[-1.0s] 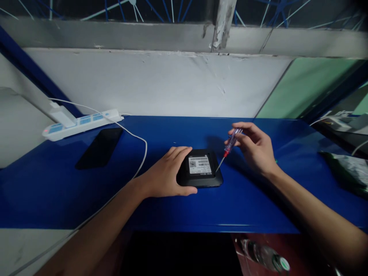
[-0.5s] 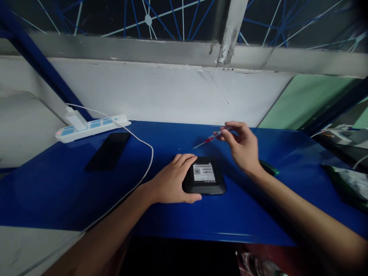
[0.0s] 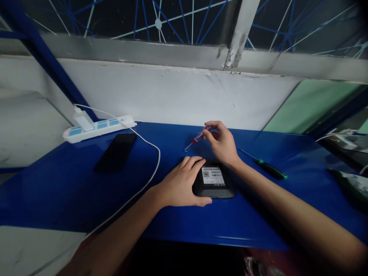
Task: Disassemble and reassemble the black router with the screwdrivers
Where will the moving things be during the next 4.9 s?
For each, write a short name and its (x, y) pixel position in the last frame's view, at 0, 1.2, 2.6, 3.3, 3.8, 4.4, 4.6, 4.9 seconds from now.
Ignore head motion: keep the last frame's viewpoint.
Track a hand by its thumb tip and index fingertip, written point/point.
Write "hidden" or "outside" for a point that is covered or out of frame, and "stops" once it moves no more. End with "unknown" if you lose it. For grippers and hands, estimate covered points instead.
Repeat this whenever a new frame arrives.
small screwdriver with clear purple and red handle: (199, 136) (238, 156) (234, 159) (251, 148) (252, 146) (255, 152) stops
black router with white label: (213, 179) (226, 177) (226, 178) (226, 177) (228, 179) stops
left hand: (210, 203)/(209, 162) (226, 202)/(220, 159) (225, 202)/(220, 159) (224, 202)/(221, 159) (224, 205)/(221, 162) stops
right hand: (204, 131)/(206, 126) (250, 147)/(249, 142) (244, 148)/(244, 143) (260, 140)/(265, 132) (263, 144)/(261, 130) (263, 141)/(265, 134) (269, 141)/(263, 130) (255, 144)/(262, 131)

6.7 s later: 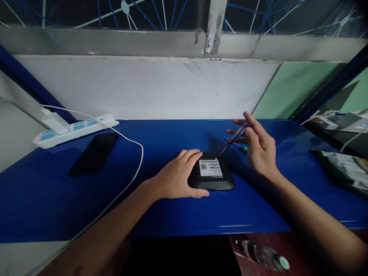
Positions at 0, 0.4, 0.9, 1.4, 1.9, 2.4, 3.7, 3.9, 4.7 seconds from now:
small screwdriver with clear purple and red handle: (233, 139) (234, 139) (234, 140) (238, 145) (235, 144) (232, 145) (229, 149) stops
black router with white label: (211, 172) (211, 172) (211, 171) (205, 163) (204, 161) (203, 161) (203, 165) stops
left hand: (209, 198)/(205, 155) (209, 198)/(205, 155) (209, 197)/(205, 155) (205, 185)/(196, 149) (202, 179)/(195, 147) (202, 180)/(194, 149) unknown
right hand: (247, 130)/(245, 113) (241, 130)/(242, 117) (235, 133)/(242, 117) (236, 135)/(248, 120) (232, 138)/(242, 125) (231, 140)/(237, 127) (240, 136)/(232, 125) (233, 139)/(231, 125) (238, 137)/(231, 126)

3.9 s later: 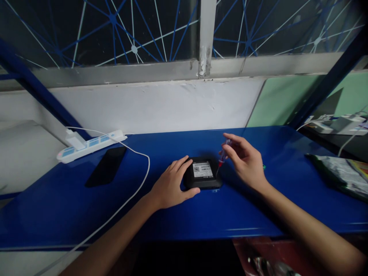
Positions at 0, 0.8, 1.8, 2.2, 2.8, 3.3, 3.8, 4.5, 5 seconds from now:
small screwdriver with clear purple and red handle: (223, 157) (223, 157) (224, 158) (219, 152) (198, 155) (200, 158) stops
right hand: (226, 149)/(224, 136) (229, 147)/(223, 137) (223, 150)/(222, 138) (221, 144)/(225, 129) (203, 151)/(202, 138) (206, 150)/(202, 137) (207, 149)/(205, 139) (206, 152)/(203, 137) (206, 153)/(201, 140)

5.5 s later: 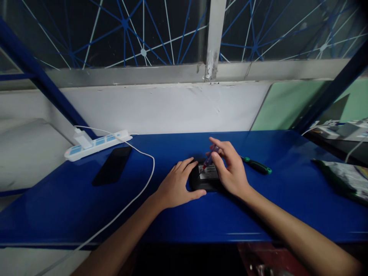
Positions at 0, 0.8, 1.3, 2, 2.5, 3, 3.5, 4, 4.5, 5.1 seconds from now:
small screwdriver with clear purple and red handle: (208, 159) (225, 146) (225, 145) (225, 144) (226, 145) (226, 146) (226, 146) (227, 146) (226, 146) (231, 145)
right hand: (213, 155)/(210, 139) (223, 142)/(231, 127) (224, 139)/(230, 128) (229, 135)/(228, 128) (230, 135)/(230, 129) (226, 137)/(228, 131) (227, 136)/(228, 131) (228, 136)/(229, 132) (232, 134)/(229, 129) (233, 134)/(235, 124)

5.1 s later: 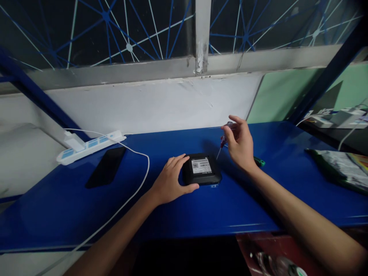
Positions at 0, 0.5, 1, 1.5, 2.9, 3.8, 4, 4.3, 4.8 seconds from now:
small screwdriver with clear purple and red handle: (224, 140) (217, 148) (216, 148) (217, 150) (218, 150) (217, 150) (217, 150) (217, 151) (206, 154)
left hand: (197, 186)/(190, 158) (195, 183)/(189, 157) (196, 183)/(189, 157) (196, 182)/(189, 157) (195, 182)/(188, 157) (196, 183)/(189, 157) (196, 183)/(189, 157) (196, 183)/(190, 157) (202, 194)/(195, 162)
right hand: (225, 129)/(227, 119) (212, 138)/(216, 130) (211, 139)/(214, 132) (220, 134)/(214, 131) (217, 134)/(214, 133) (219, 134)/(215, 133) (216, 135)/(214, 136) (220, 135)/(212, 130) (209, 142)/(210, 133)

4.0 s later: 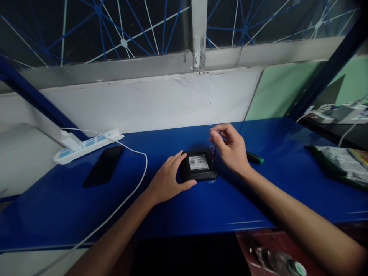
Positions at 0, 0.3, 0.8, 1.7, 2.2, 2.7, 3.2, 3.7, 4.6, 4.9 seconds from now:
small screwdriver with clear purple and red handle: (214, 147) (214, 148) (203, 151) (218, 145) (217, 149) (217, 153) (217, 151) (218, 149) (217, 151) (219, 148)
black router with white label: (198, 166) (198, 166) (203, 172) stops
left hand: (193, 181)/(187, 155) (194, 181)/(187, 155) (199, 192)/(192, 160) stops
right hand: (213, 132)/(212, 133) (217, 132)/(209, 127) (206, 139)/(207, 130) (218, 129)/(216, 124) (217, 131)/(214, 127) (217, 136)/(212, 131) (212, 139)/(207, 134) (214, 132)/(212, 131) (213, 134)/(210, 131) (215, 131)/(213, 129)

